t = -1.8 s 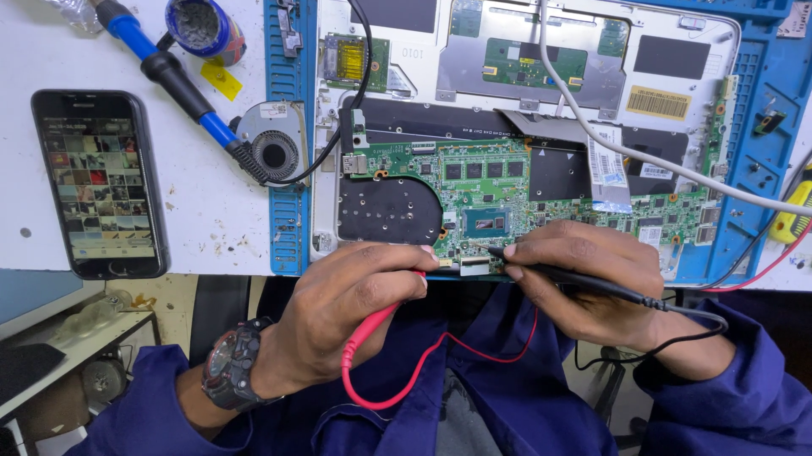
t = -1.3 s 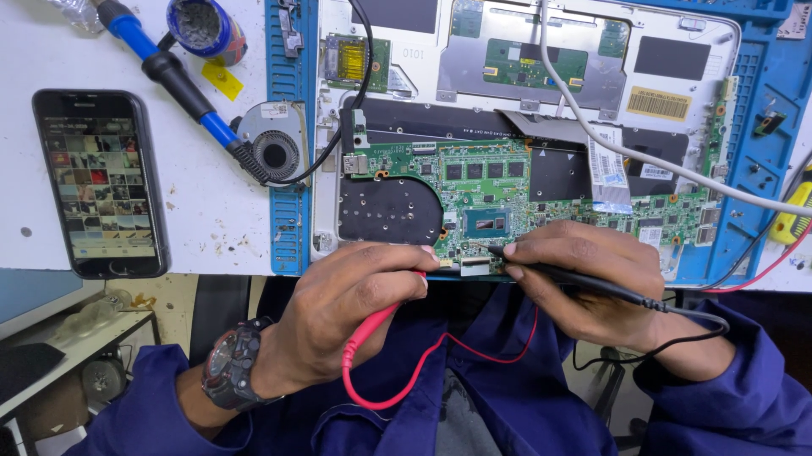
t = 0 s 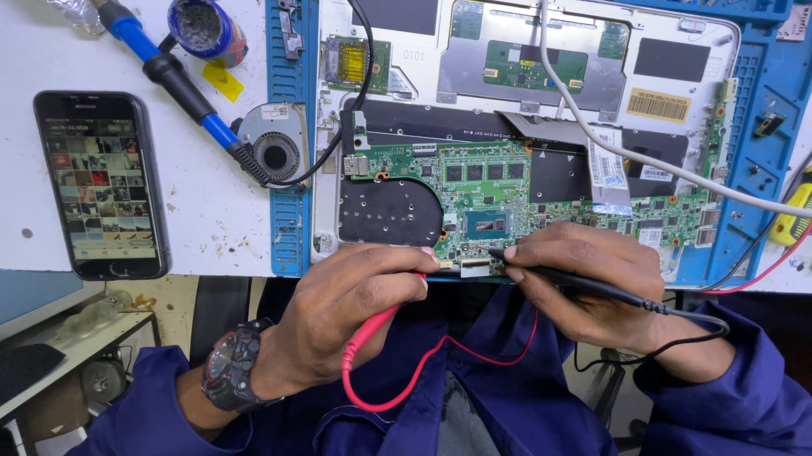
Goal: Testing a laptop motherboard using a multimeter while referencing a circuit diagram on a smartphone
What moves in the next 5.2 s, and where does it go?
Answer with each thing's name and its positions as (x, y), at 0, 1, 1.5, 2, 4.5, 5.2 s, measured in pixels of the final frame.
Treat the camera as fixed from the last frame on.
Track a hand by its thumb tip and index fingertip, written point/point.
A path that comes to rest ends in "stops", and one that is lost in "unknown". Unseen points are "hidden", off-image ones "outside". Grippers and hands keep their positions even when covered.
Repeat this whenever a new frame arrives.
red multimeter probe: (388, 310) (389, 310) (388, 311) (389, 312) (564, 423) (47, 403)
black multimeter probe: (576, 280) (573, 281) (573, 283) (575, 282) hidden (501, 333)
left hand: (405, 284)/(422, 289) (402, 286)/(421, 289) (404, 285)/(420, 290) (405, 285)/(422, 290) (562, 389)/(542, 384) (104, 337)/(47, 320)
right hand: (513, 268)/(511, 259) (510, 271)/(507, 260) (511, 272)/(508, 261) (510, 270)/(509, 262) (467, 357)/(474, 358) (502, 381)/(493, 359)

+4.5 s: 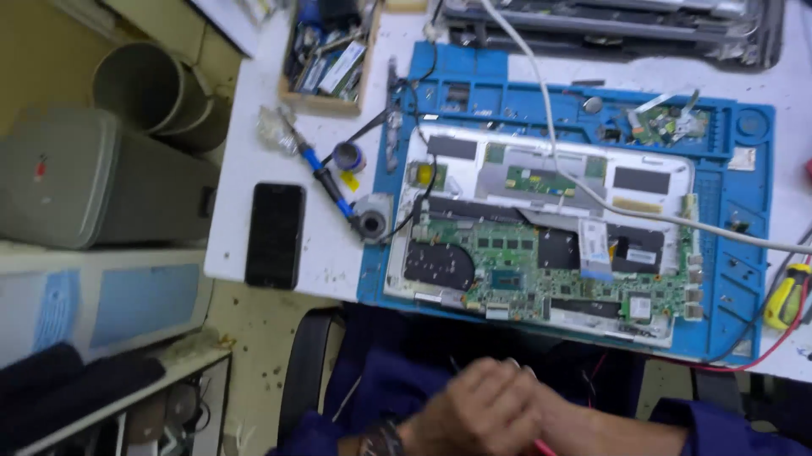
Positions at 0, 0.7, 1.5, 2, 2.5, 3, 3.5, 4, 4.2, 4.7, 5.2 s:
red multimeter probe: (539, 445) (243, 354) (248, 354) (254, 351) (255, 347) (250, 347) (254, 353) (250, 327) (249, 327) (242, 314) (244, 308)
black multimeter probe: hidden (510, 397) (526, 393) stops
left hand: (537, 416)/(526, 416) (279, 322)/(254, 310) (294, 325)/(267, 318) (299, 347)/(271, 280) (301, 349)/(264, 274) (292, 350)/(262, 272) (295, 356)/(276, 280) (288, 318)/(246, 255) (285, 322)/(248, 258) (284, 329)/(260, 249) (292, 338)/(251, 249)
right hand: (485, 426)/(491, 429) (510, 441)/(503, 420) (515, 425)/(512, 401) (511, 426)/(509, 403) stops

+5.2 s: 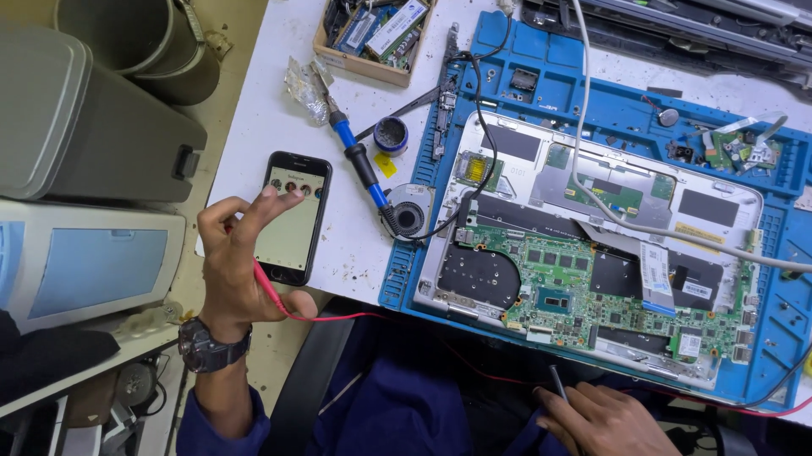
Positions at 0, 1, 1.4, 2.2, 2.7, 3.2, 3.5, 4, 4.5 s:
left hand: (318, 313)/(271, 194) (305, 304)/(244, 181) (310, 305)/(250, 184) (320, 301)/(271, 188) (320, 310)/(278, 192) (316, 305)/(274, 187) (316, 307)/(278, 190) (317, 303)/(288, 191) (318, 302)/(281, 190)

